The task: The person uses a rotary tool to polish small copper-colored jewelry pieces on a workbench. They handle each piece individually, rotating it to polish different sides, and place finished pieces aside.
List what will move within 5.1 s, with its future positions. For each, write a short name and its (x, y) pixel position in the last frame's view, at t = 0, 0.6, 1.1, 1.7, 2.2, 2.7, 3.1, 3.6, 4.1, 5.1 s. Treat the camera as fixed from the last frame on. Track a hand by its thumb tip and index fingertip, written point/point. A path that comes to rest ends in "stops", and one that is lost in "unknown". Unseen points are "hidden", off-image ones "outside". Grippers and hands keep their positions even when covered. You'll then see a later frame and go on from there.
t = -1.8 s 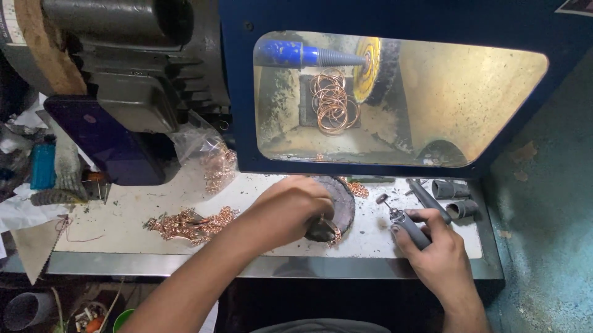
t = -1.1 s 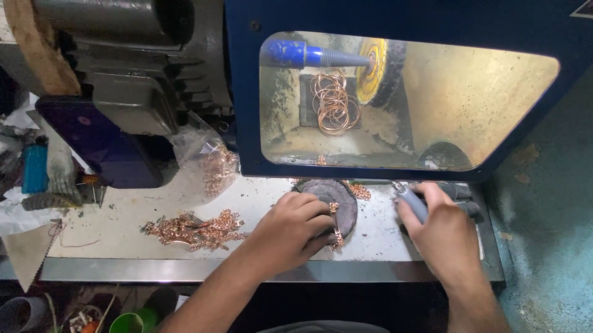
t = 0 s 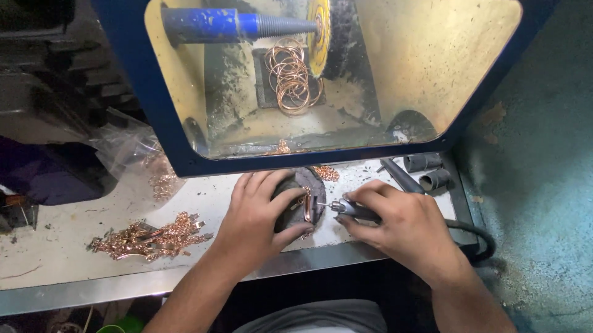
gray rotary tool handpiece: (359, 212) (349, 208) (349, 210) (350, 213) (349, 212) (353, 215) (354, 209) (353, 213) (352, 217) (383, 205)
left hand: (310, 231)/(301, 191) (310, 230)/(303, 190) (311, 231)/(304, 189) (312, 230)/(310, 189) (311, 231)/(311, 190) (312, 231)/(311, 189) (314, 229)/(311, 188) (312, 229)/(310, 188) (310, 230)/(311, 189) (290, 205)/(293, 195)
right hand: (343, 219)/(351, 199) (336, 218)/(344, 195) (338, 220)/(346, 200) (337, 226)/(343, 201) (336, 221)/(347, 201) (339, 226)/(346, 203) (341, 218)/(348, 198) (339, 223)/(345, 204) (339, 228)/(347, 209) (372, 209)/(380, 191)

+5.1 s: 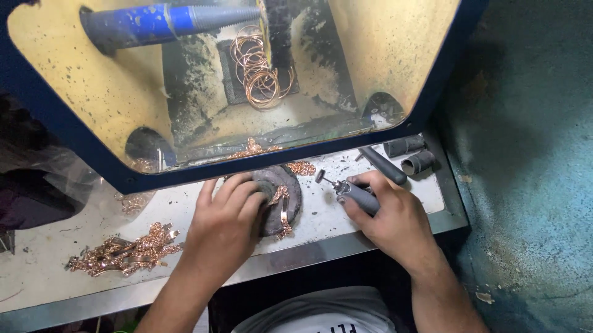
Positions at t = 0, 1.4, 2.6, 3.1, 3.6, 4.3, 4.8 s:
gray rotary tool handpiece: (360, 197) (357, 198) (348, 187) (337, 174) (331, 205) (325, 207) (324, 207)
copper chain bracelet with plate: (284, 211) (281, 196) (274, 197) (279, 197) (283, 198) hidden hidden
left hand: (261, 207)/(263, 196) (275, 200)/(274, 197) (277, 204)/(278, 184) (282, 171)/(288, 161) (269, 204)/(275, 197) stops
right hand: (349, 202)/(357, 182) (342, 208)/(354, 182) (337, 195)/(347, 173) (330, 180)/(338, 163) (316, 208)/(324, 190) (312, 216)/(318, 201) (311, 215)/(318, 200)

